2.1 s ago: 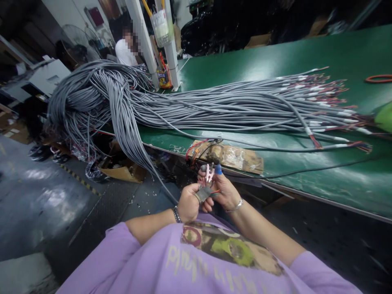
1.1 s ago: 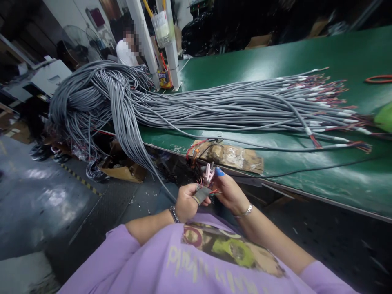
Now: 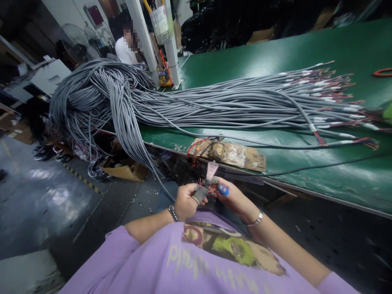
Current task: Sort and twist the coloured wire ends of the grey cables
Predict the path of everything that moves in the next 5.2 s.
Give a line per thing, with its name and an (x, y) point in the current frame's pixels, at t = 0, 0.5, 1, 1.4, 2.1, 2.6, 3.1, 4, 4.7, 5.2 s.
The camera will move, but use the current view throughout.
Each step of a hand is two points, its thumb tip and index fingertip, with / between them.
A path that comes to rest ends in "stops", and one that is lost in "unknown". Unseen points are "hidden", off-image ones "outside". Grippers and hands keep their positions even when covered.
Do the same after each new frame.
left hand: (211, 189)/(206, 198) (217, 196)/(210, 204) (213, 190)/(209, 200) (213, 190)/(209, 198) (212, 189)/(207, 200) (208, 184)/(207, 192) (212, 185)/(210, 194) (211, 183)/(210, 192) (208, 186)/(205, 195) (208, 191)/(204, 199)
right hand: (216, 186)/(208, 186) (206, 190)/(209, 193) (212, 182)/(213, 188) (213, 179)/(207, 184) (208, 186)/(208, 187) (213, 167)/(210, 178) (213, 161)/(206, 169) (214, 162)/(203, 169) (214, 191)/(210, 188) (204, 184)/(208, 188)

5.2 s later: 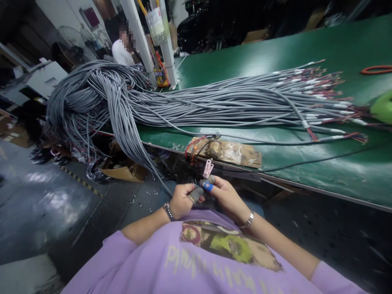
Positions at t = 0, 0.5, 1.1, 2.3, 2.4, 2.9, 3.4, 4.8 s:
left hand: (206, 189)/(203, 197) (204, 186)/(203, 196) (201, 183)/(200, 191) (203, 185)/(199, 193) (202, 186)/(199, 193) (204, 180)/(205, 189) (206, 181)/(205, 190) (206, 186)/(204, 194)
right hand: (203, 182)/(206, 187) (202, 185)/(205, 187) (202, 183)/(208, 187) (201, 181)/(205, 176) (206, 177)/(209, 176) (211, 164)/(210, 176) (210, 161)/(204, 166) (210, 163)/(205, 166)

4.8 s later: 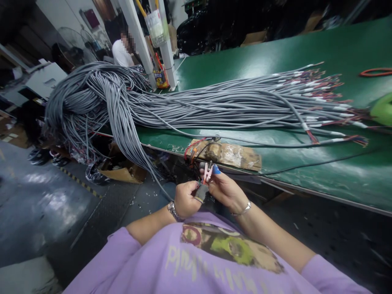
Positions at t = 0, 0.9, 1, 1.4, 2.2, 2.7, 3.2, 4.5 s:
right hand: (210, 165)/(205, 168) (213, 164)/(205, 169) (211, 165)/(205, 170) (213, 168)/(202, 173) (202, 185)/(203, 188) (200, 187)/(201, 186) (204, 182)/(205, 184) (216, 162)/(203, 169)

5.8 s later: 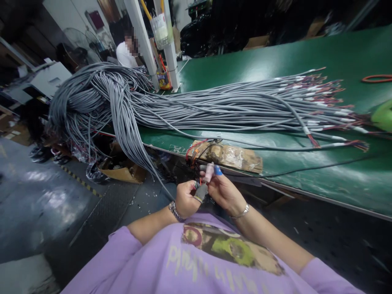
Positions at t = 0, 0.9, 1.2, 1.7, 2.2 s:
grey cable with coloured wire ends: (197, 185) (201, 190) (176, 191) hidden hidden
left hand: (208, 187)/(202, 197) (211, 197)/(208, 186) (211, 212)/(211, 203) (212, 212)/(213, 203) (216, 207)/(215, 199)
right hand: (213, 165)/(205, 169) (229, 187)/(225, 190) (233, 199)/(234, 202) (235, 206)/(238, 207) unknown

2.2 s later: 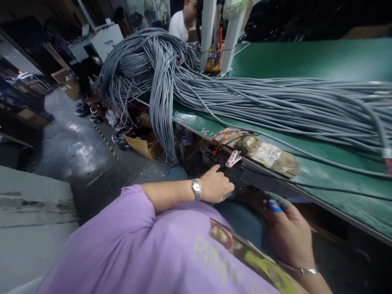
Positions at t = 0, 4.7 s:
left hand: (223, 196)/(224, 190) (206, 124)/(214, 111)

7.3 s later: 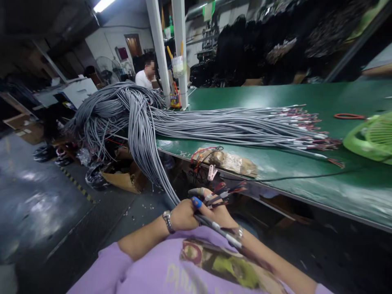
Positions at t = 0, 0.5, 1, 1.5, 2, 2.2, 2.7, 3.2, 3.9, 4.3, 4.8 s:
small bunch of grey cables: (199, 214) (190, 205) (192, 211) (195, 209) (192, 212) (194, 215) (186, 205) (190, 204) (199, 214) (200, 202) (202, 204)
right hand: (192, 200)/(189, 197) (207, 186)/(197, 189) (217, 191)/(207, 193) (203, 207)/(201, 214) (207, 200)/(202, 205) (209, 202)/(202, 205) (216, 199)/(219, 213) (200, 200)/(197, 203) (223, 194)/(216, 202) (200, 200)/(209, 209) (209, 198)/(215, 209)

